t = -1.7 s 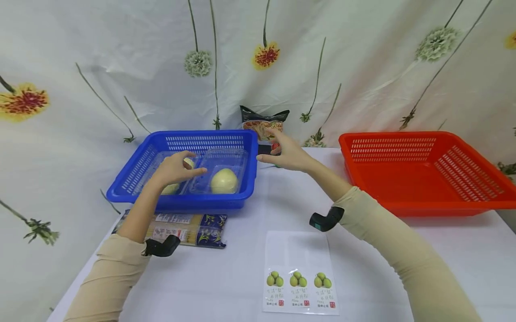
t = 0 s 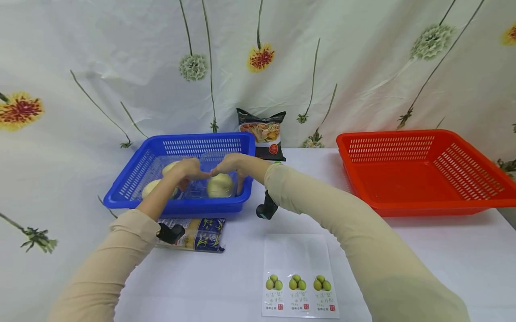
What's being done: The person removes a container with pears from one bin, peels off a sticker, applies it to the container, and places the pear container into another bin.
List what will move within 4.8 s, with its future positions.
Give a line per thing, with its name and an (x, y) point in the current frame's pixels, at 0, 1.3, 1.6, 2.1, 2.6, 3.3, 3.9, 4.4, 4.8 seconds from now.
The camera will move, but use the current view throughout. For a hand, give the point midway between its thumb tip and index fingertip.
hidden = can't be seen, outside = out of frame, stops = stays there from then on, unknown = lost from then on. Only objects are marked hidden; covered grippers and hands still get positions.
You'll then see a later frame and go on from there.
clear plastic container with one pear: (215, 178) (227, 151) (250, 148) (282, 154) (292, 164) (296, 183) (294, 190) stops
left hand: (194, 174) (198, 141) (218, 140) (249, 150) (259, 162) (269, 187) (266, 196) (263, 205) (265, 207)
right hand: (209, 168) (236, 137) (260, 133) (293, 144) (304, 157) (306, 181) (305, 181) (309, 169) (305, 166)

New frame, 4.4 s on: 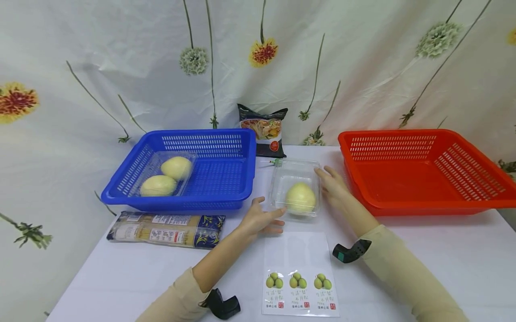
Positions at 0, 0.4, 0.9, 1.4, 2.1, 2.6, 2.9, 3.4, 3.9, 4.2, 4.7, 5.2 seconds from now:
left hand: (263, 203) (266, 205) (264, 197) (261, 191) (265, 188) (277, 212) (272, 230) (256, 252) (256, 256) (254, 255) (250, 249) (253, 239)
right hand: (310, 168) (306, 164) (311, 164) (319, 181) (317, 194) (317, 219) (299, 254) (280, 270) (272, 270) (260, 270) (263, 266) (272, 244)

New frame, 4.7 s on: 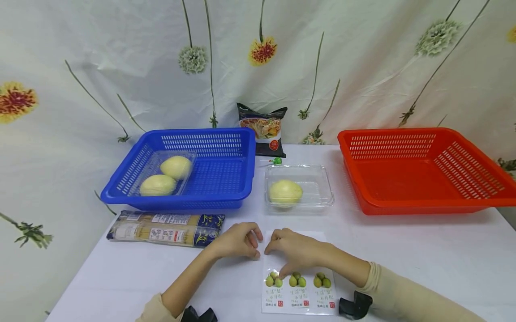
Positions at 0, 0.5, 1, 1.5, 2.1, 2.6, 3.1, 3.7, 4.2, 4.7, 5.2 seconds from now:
white sticker sheet: (299, 272) (299, 269) (298, 268) (295, 227) (298, 207) (304, 198) (303, 215) (295, 250) (302, 255) stops
pear label sticker: (274, 289) (274, 288) (272, 286) (269, 234) (279, 211) (285, 210) (279, 231) (286, 256) (300, 229) (308, 195) (304, 181)
left hand: (250, 248) (252, 238) (253, 236) (264, 236) (274, 205) (280, 203) (278, 206) (275, 233) (270, 249) (272, 217) (286, 179)
right hand: (263, 265) (272, 243) (274, 239) (289, 196) (281, 199) (282, 199) (277, 221) (280, 246) (293, 218) (302, 187) (297, 171)

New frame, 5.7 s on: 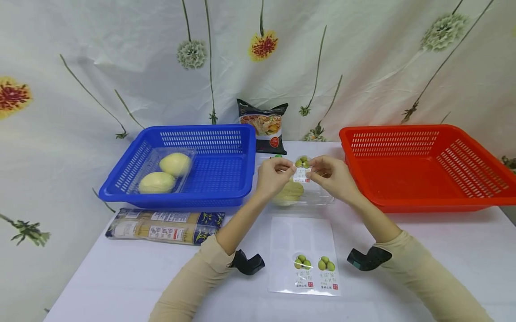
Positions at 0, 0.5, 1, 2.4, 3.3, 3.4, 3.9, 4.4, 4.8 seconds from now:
pear label sticker: (302, 170) (301, 170) (302, 173) (302, 174) (299, 179) stops
left hand: (284, 167) (282, 171) (286, 178) (287, 180) (287, 180) (288, 180) (286, 176) stops
right hand: (297, 170) (294, 171) (295, 175) (292, 180) (291, 182) (292, 182) (295, 183) (297, 186) (298, 187)

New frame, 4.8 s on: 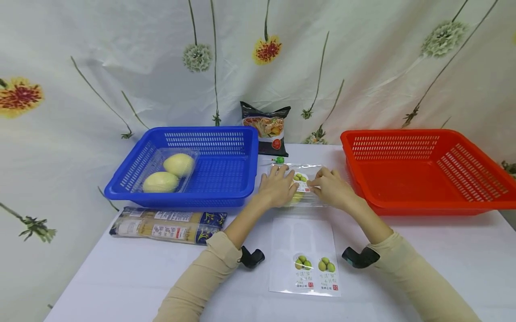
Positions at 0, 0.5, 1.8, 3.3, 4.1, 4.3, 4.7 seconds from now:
clear plastic container with one pear: (300, 187) (300, 188) (313, 176) (393, 157) (390, 175) stops
pear label sticker: (302, 182) (302, 183) (311, 167) (396, 147) (389, 163) (389, 164) (390, 168)
left hand: (286, 177) (286, 176) (280, 170) (365, 166) (386, 173) stops
right hand: (300, 188) (304, 190) (321, 183) (410, 152) (409, 166) (408, 168) (405, 177)

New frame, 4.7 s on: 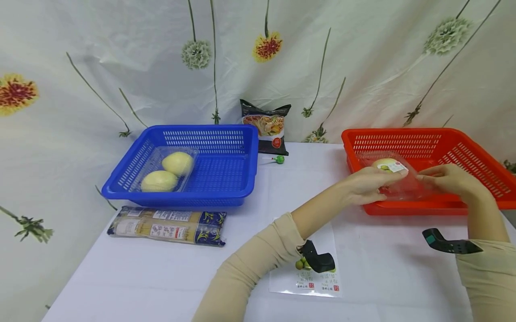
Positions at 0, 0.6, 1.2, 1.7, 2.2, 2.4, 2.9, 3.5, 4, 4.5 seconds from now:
clear plastic container with two pears: (166, 171) (166, 171) (166, 171) (166, 171) (166, 171) (166, 171) (169, 171) (185, 170) (194, 166) (204, 143)
left hand: (388, 172) (355, 172) (267, 168) (188, 157) (145, 155) (143, 157) (144, 166) (163, 179) (169, 170) (176, 149)
right hand: (407, 176) (399, 169) (321, 160) (268, 156) (226, 151) (212, 154) (194, 166) (192, 175) (202, 169) (214, 151)

